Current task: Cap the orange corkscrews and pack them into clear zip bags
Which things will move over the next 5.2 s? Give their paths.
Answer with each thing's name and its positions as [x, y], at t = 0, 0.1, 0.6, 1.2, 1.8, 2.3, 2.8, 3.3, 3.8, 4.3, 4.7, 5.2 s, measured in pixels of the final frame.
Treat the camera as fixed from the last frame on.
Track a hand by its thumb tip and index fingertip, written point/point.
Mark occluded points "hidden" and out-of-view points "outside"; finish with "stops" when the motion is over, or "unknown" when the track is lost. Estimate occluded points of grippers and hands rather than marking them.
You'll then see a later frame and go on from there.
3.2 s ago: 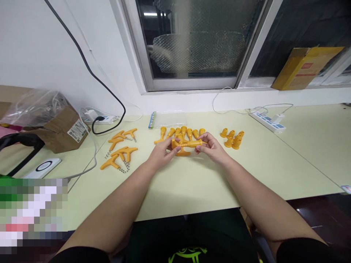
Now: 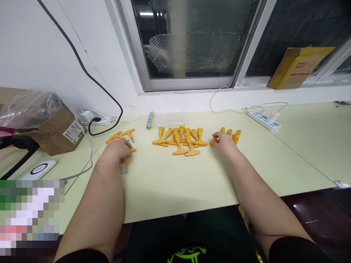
orange T-handle corkscrew: [128, 153] [128, 152] [165, 145] [166, 144] [172, 148] [173, 148] [172, 148] [174, 150] [176, 153] [175, 150] [181, 156] [167, 149]
orange corkscrew cap: [214, 141] [213, 141] [198, 145] [197, 142] [190, 148] [192, 149] [192, 148] [192, 150] [195, 154] [191, 151] [195, 149] [174, 138]
left hand: [132, 154]/[130, 150] [133, 152]/[131, 149] [167, 143]/[168, 141] [172, 143]/[166, 142] [181, 148]/[177, 143] [186, 150]/[175, 145] [186, 148]/[173, 145] [187, 152]/[174, 147] [187, 154]/[179, 151] [184, 150]/[177, 147] [185, 163]/[185, 160] [175, 156]/[176, 150]
right hand: [215, 142]/[212, 138] [214, 144]/[211, 140] [199, 148]/[197, 141] [197, 146]/[198, 140] [191, 152]/[192, 147] [190, 150]/[191, 148] [189, 151]/[190, 144] [192, 140]/[191, 150] [190, 143]/[192, 148] [190, 149]/[192, 149] [194, 139]/[193, 146] [202, 138]/[203, 133]

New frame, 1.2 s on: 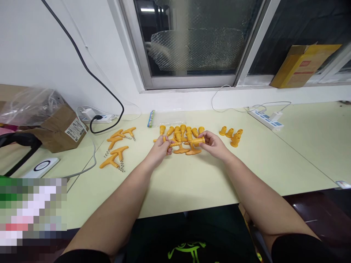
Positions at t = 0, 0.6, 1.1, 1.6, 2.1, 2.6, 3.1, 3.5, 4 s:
orange T-handle corkscrew: [167, 143] [174, 146] [174, 147] [173, 147] [175, 148] [178, 152] [176, 149] [183, 154] [169, 148]
orange corkscrew cap: [199, 141] [192, 147] [193, 148] [193, 147] [193, 149] [196, 152] [192, 150] [196, 148] [176, 137]
left hand: [174, 142]/[167, 140] [183, 146]/[178, 142] [187, 149]/[176, 144] [187, 147]/[174, 144] [189, 151]/[175, 146] [188, 153]/[180, 150] [185, 149]/[178, 146] [186, 162]/[187, 159] [176, 154]/[177, 149]
right hand: [198, 145]/[199, 139] [193, 151]/[193, 146] [191, 149]/[192, 147] [191, 150]/[192, 143] [193, 139]/[192, 149] [192, 142]/[193, 147] [191, 148]/[193, 148] [195, 138]/[194, 145] [203, 137]/[204, 132]

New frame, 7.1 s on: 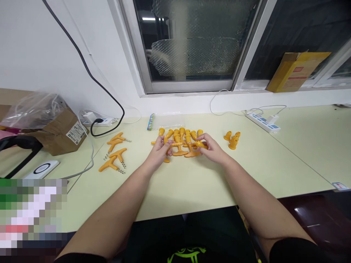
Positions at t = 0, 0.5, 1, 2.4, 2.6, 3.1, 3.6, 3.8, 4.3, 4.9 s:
orange T-handle corkscrew: [165, 159] hidden hidden hidden [166, 157] [163, 151] [172, 155] [171, 156] [169, 160] [173, 154]
orange corkscrew cap: hidden hidden hidden hidden hidden [173, 144] [186, 155] [186, 155] [185, 156] [188, 152]
orange T-handle corkscrew: [166, 144] [172, 147] [173, 152] [175, 155] [188, 143] [205, 137] [198, 144] [198, 146] [197, 150] [202, 144]
orange corkscrew cap: [198, 145] [194, 148] [193, 156] [196, 165] [199, 160] [201, 153] [202, 152] [202, 153] [200, 156] [203, 152]
left hand: [173, 141]/[167, 142] [180, 146]/[175, 145] [187, 156]/[174, 152] [181, 155]/[179, 154] [173, 147]/[168, 145] [171, 151]/[169, 148] [181, 158]/[178, 157] [180, 159]/[176, 158] [180, 159]/[176, 161] [174, 150]/[177, 146]
right hand: [198, 149]/[198, 143] [192, 153]/[192, 148] [187, 151]/[190, 156] [190, 160]/[182, 160] [198, 154]/[190, 154] [197, 147]/[200, 145] [189, 153]/[193, 153] [190, 156]/[190, 152] [190, 159]/[188, 154] [192, 154]/[190, 146]

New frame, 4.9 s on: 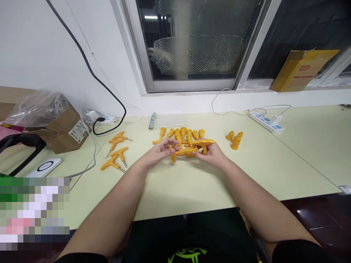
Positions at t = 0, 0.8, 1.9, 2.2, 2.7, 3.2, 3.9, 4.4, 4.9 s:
orange corkscrew cap: [189, 151] [188, 153] [170, 140] stops
orange T-handle corkscrew: [203, 143] [200, 145] [215, 132] [217, 131] [199, 148] stops
orange corkscrew cap: [205, 151] [202, 151] [207, 145] [209, 135] [197, 136] stops
orange T-handle corkscrew: [120, 153] [120, 153] [120, 153] hidden hidden hidden [144, 137] [161, 145] [167, 145]
orange corkscrew cap: [235, 145] [235, 145] [235, 145] [235, 145] [235, 145] [235, 145] [227, 147] [208, 144] [199, 146]
left hand: [176, 149]/[178, 146] [184, 161]/[185, 152] [150, 139]/[151, 136] [136, 145]/[131, 140] [133, 150]/[132, 142] unknown
right hand: [193, 153]/[191, 146] [191, 154]/[190, 148] [209, 132]/[209, 135] [211, 131]/[211, 132] [199, 152]/[194, 144] [205, 146]/[202, 140] [225, 144]/[226, 139] [206, 147]/[206, 141] [195, 150]/[199, 146]

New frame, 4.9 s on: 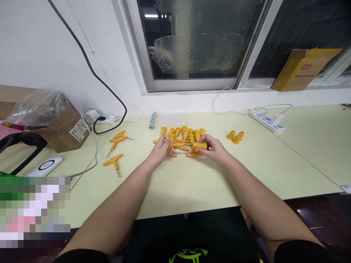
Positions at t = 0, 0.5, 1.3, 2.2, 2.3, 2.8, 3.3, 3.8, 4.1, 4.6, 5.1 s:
orange T-handle corkscrew: [168, 144] [175, 147] [176, 154] [172, 148] [171, 147] [181, 155] [181, 153] [178, 151] stops
orange corkscrew cap: [200, 145] [195, 149] [196, 156] [192, 150] [190, 152] [200, 152] [185, 141] [178, 138] stops
orange T-handle corkscrew: [120, 135] [120, 135] [120, 135] [120, 135] [120, 135] [120, 135] [120, 135] [120, 135] [120, 135] [124, 135] [148, 143]
orange corkscrew cap: [236, 140] [236, 140] [236, 140] [236, 140] [236, 140] [236, 140] [236, 140] [236, 137] [236, 136] [231, 141] [228, 142]
left hand: [173, 138]/[170, 142] [185, 148]/[179, 146] [189, 159]/[176, 156] [186, 148]/[173, 150] [183, 145]/[172, 148] [182, 158]/[187, 158] [186, 158]/[185, 155] [179, 155]/[181, 148] [156, 140]/[155, 136] [144, 143]/[140, 140] [146, 147]/[150, 138]
right hand: [196, 150]/[200, 146] [191, 154]/[194, 148] [190, 150]/[192, 155] [190, 153]/[192, 148] [190, 154]/[192, 149] [196, 142]/[196, 150] [199, 143]/[198, 137] [229, 134]/[233, 129] [233, 138]/[235, 134] [231, 140]/[231, 136] [227, 142]/[228, 138]

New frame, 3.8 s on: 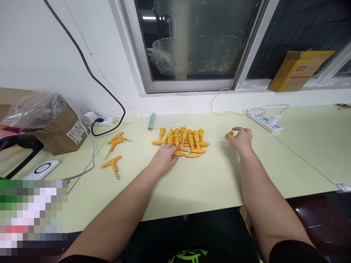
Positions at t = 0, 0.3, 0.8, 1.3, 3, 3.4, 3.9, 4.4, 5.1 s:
orange T-handle corkscrew: [118, 137] [118, 137] [122, 137] [147, 145] hidden [172, 145] [174, 149] [176, 153] [174, 152]
orange corkscrew cap: [235, 138] [235, 137] [230, 141] [227, 143] [197, 143] [193, 147] [194, 148] [194, 154] [192, 151]
left hand: [178, 156]/[180, 149] [155, 141]/[154, 138] [143, 144]/[139, 141] [145, 148]/[149, 139] unknown
right hand: [228, 134]/[231, 130] [231, 138]/[233, 135] [230, 140]/[230, 137] [226, 142]/[227, 139] [196, 147]/[196, 141] [192, 151]/[191, 145] [190, 151]/[191, 148] [190, 147]/[190, 152] [191, 143]/[190, 151]

